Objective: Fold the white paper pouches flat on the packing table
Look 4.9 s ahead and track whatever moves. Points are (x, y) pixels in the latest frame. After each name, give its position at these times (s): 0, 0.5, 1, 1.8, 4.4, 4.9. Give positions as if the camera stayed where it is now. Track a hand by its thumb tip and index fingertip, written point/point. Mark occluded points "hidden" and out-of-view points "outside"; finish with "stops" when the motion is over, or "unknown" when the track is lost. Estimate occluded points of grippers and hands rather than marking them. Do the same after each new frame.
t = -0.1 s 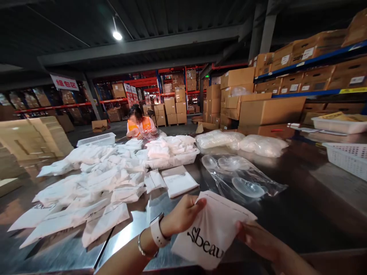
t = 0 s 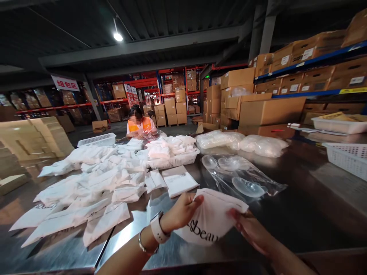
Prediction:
white paper pouch: (213, 216) (214, 228) (214, 227) (217, 227) hidden hidden
white paper pouch: (179, 182) (179, 182) (179, 182) (179, 182) (200, 194) (202, 195)
left hand: (204, 193)/(200, 212) (199, 221)/(203, 236) (194, 214)/(198, 228) (221, 237)/(227, 227) (194, 210)/(196, 210) (197, 208)/(199, 210)
right hand: (231, 206)/(223, 208) (237, 233)/(232, 246) (228, 217)/(236, 233) (230, 215)/(228, 214) unknown

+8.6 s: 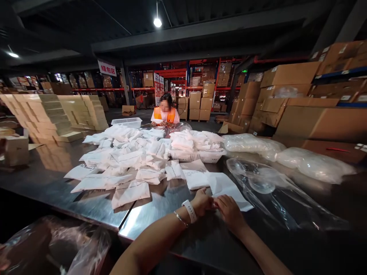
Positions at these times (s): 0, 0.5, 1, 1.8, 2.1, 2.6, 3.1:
white paper pouch: (227, 190) (234, 204) (232, 206) (221, 209) (219, 199) (254, 235) (259, 244)

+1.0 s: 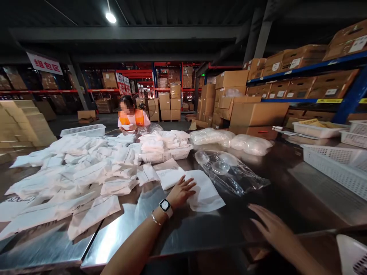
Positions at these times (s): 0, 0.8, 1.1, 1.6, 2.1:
white paper pouch: (202, 191) (193, 196) (191, 188) (218, 209) (222, 214)
left hand: (191, 194)/(198, 194) (179, 175)/(179, 187) (176, 172)/(178, 181) (209, 236)/(214, 206) (205, 206)/(204, 218)
right hand: (251, 215)/(248, 204) (204, 203)/(201, 192) (204, 178)/(199, 180) (234, 216)/(226, 217) (243, 214)/(241, 226)

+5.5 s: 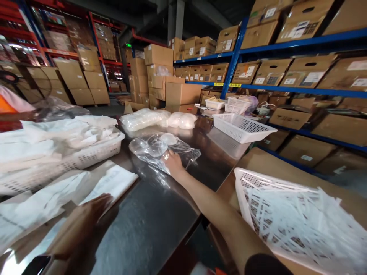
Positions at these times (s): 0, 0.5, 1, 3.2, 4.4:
white paper pouch: (112, 183) (112, 183) (111, 185) (144, 189) (142, 187)
translucent silicone pad: (138, 145) (138, 145) (138, 145) (165, 166) (186, 183)
clear plastic bag: (164, 153) (164, 154) (164, 153) (172, 154) (175, 156)
right hand: (163, 161)/(161, 160) (156, 166)/(155, 162) (156, 163)/(156, 157) (172, 160)/(173, 164) (191, 184)/(196, 185)

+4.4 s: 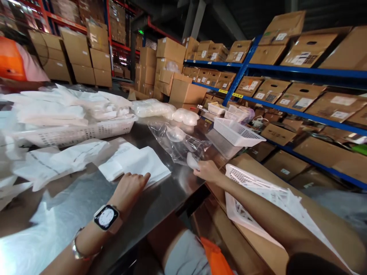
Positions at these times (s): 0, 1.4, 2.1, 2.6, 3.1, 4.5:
white paper pouch: (146, 166) (159, 163) (159, 162) (160, 169) (159, 165) (164, 168)
left hand: (140, 183)/(144, 183) (149, 181)/(146, 174) (152, 179)/(152, 176) (152, 180)/(148, 174) (151, 182)/(145, 172) (142, 170)/(141, 162)
right hand: (191, 167)/(195, 169) (150, 187)/(147, 184) (147, 182)/(148, 183) (178, 179)/(176, 183) (146, 186)/(147, 186) (217, 172)/(213, 167)

